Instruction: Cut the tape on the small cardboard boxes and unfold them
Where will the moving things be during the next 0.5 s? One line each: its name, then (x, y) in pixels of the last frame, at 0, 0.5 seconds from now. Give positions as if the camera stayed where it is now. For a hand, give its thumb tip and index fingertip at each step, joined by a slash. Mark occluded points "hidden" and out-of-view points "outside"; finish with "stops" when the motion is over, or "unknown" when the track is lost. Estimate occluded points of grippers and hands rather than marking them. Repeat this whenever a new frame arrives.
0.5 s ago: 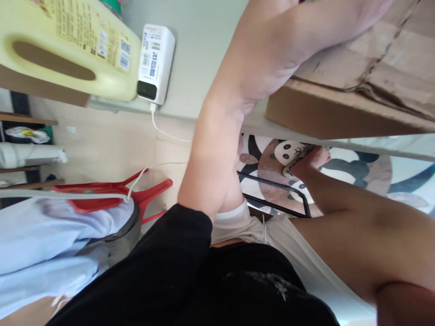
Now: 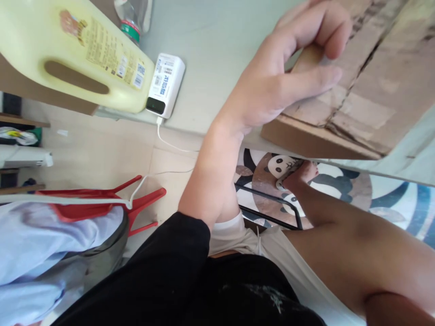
small brown cardboard box with torn tape patches: (364, 77) (403, 18)
left hand: (328, 60)/(313, 76) (316, 81)/(316, 69)

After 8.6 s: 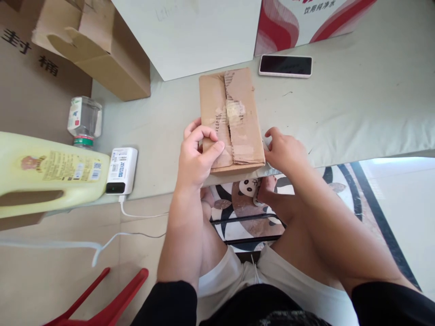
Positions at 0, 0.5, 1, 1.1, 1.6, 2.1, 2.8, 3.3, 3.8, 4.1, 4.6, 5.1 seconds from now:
small brown cardboard box with torn tape patches: (231, 121) (233, 120) (236, 117) (237, 115) (237, 113) (237, 114) (238, 112) (238, 112) (235, 113) (222, 110) (214, 111) (209, 109)
white utility knife: (266, 145) (276, 129) (360, 109) (350, 104) (341, 139) (332, 150) (289, 181) (292, 186) (331, 152) (269, 138) (262, 138) (262, 138)
left hand: (220, 146)/(213, 144) (228, 154)/(220, 146) (244, 172)/(228, 142) (248, 169)/(230, 138) (253, 166)/(236, 135) (255, 165)/(237, 135) (251, 164)/(238, 142) (251, 166)/(238, 142) (242, 163)/(218, 125) (197, 135)/(184, 130) (184, 141)/(168, 136) (159, 130)/(172, 137)
right hand: (264, 149)/(265, 138) (281, 129)/(269, 118) (312, 100)/(300, 100) (321, 101)/(305, 103) (282, 130)/(283, 131) (267, 135)/(271, 139) (267, 154)/(274, 169) (263, 156)/(271, 173) (305, 128)/(295, 131) (273, 141)/(271, 124) (258, 143)/(251, 141) (245, 145)/(249, 113)

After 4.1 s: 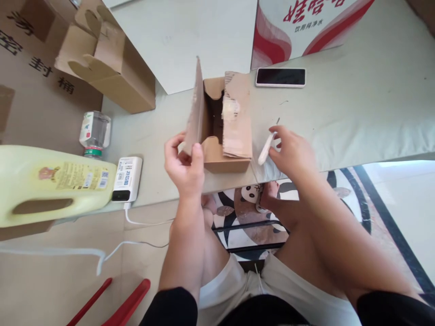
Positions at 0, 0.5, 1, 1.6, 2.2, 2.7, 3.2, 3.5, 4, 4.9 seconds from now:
small brown cardboard box with torn tape patches: (221, 120) (214, 121) (210, 120) (216, 121) (228, 135) (216, 140) (216, 148) (217, 137) (249, 85) (390, 9)
left hand: (197, 145)/(186, 140) (186, 150)/(171, 146) (163, 141)/(175, 147) (159, 141)/(178, 131) unknown
right hand: (272, 148)/(269, 131) (257, 150)/(250, 148) (244, 152)/(247, 123) (244, 149)/(249, 127) (276, 129)/(266, 136) (283, 122)/(276, 135) (266, 137)/(269, 138) (269, 132)/(274, 130) (298, 132)/(303, 137) (415, 40)/(420, 26)

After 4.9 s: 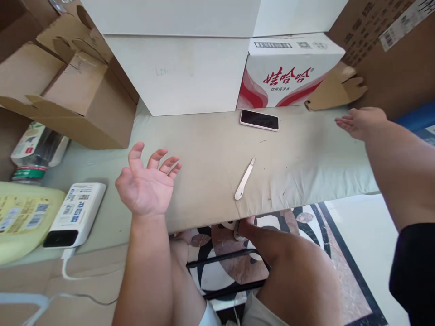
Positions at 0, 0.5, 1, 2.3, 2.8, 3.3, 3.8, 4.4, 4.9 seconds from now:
white utility knife: (244, 180) (244, 180) (244, 180) (244, 180) (244, 180) (244, 180) (244, 180) (248, 179) (252, 156)
small brown cardboard box with handle flaps: (75, 100) (75, 100) (75, 100) (201, 181) (194, 171) (196, 135) (216, 158) (203, 163) (207, 163)
left hand: (128, 164)/(142, 145) (91, 181)/(119, 159) (9, 200)/(60, 175) (148, 171)/(139, 162) (133, 173)/(140, 161) (142, 160)/(174, 170) (196, 193)/(196, 204) (185, 182)/(186, 161) (185, 183)/(187, 162)
right hand: (348, 118)/(350, 111) (275, 137)/(276, 134) (92, 146)/(78, 136) (245, 202)/(253, 172) (249, 188)/(250, 162) (220, 227)/(216, 182) (236, 212)/(228, 190) (242, 184)/(239, 175) (262, 183)/(252, 172)

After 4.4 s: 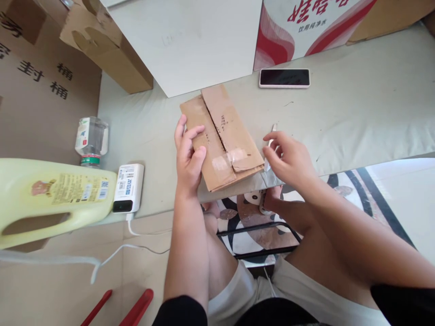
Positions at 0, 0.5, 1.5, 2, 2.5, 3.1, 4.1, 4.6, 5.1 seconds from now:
white utility knife: (271, 142) (276, 109) (268, 203) (265, 194) (268, 156) (270, 135) (276, 143) stops
small brown cardboard box with handle flaps: (221, 138) (225, 137) (226, 137) (225, 138) (224, 138) (224, 136) (195, 124) (217, 122) (220, 124)
left hand: (206, 148)/(203, 130) (206, 148)/(204, 131) (205, 149)/(206, 131) (205, 149)/(206, 132) (204, 149)/(204, 132) (237, 192)/(216, 138) (148, 149)/(137, 137) (164, 147)/(159, 148) (175, 147)/(176, 160)
right hand: (265, 149)/(261, 142) (290, 140)/(277, 129) (264, 197)/(253, 204) (260, 192)/(254, 193) unknown

